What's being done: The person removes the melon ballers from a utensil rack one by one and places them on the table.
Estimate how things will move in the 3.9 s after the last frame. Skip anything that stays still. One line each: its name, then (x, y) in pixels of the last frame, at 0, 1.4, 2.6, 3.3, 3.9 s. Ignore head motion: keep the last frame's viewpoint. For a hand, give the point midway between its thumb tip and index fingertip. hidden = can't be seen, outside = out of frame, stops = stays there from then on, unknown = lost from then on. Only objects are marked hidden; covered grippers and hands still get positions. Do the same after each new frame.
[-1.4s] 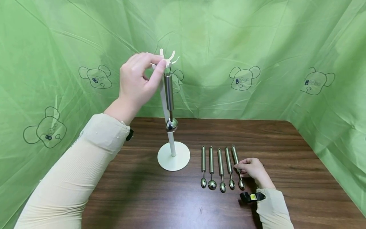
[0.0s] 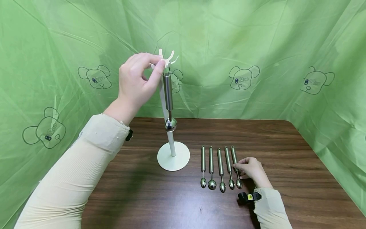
right hand: (236, 167) (241, 161) (228, 140) (217, 126) (206, 113)

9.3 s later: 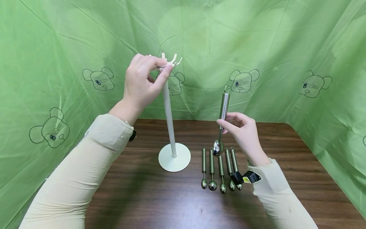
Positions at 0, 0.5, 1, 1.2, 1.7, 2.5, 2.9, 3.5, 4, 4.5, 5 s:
large steel melon baller: hidden (229, 132) (235, 140) (239, 143) (244, 154) (245, 166) (246, 169) stops

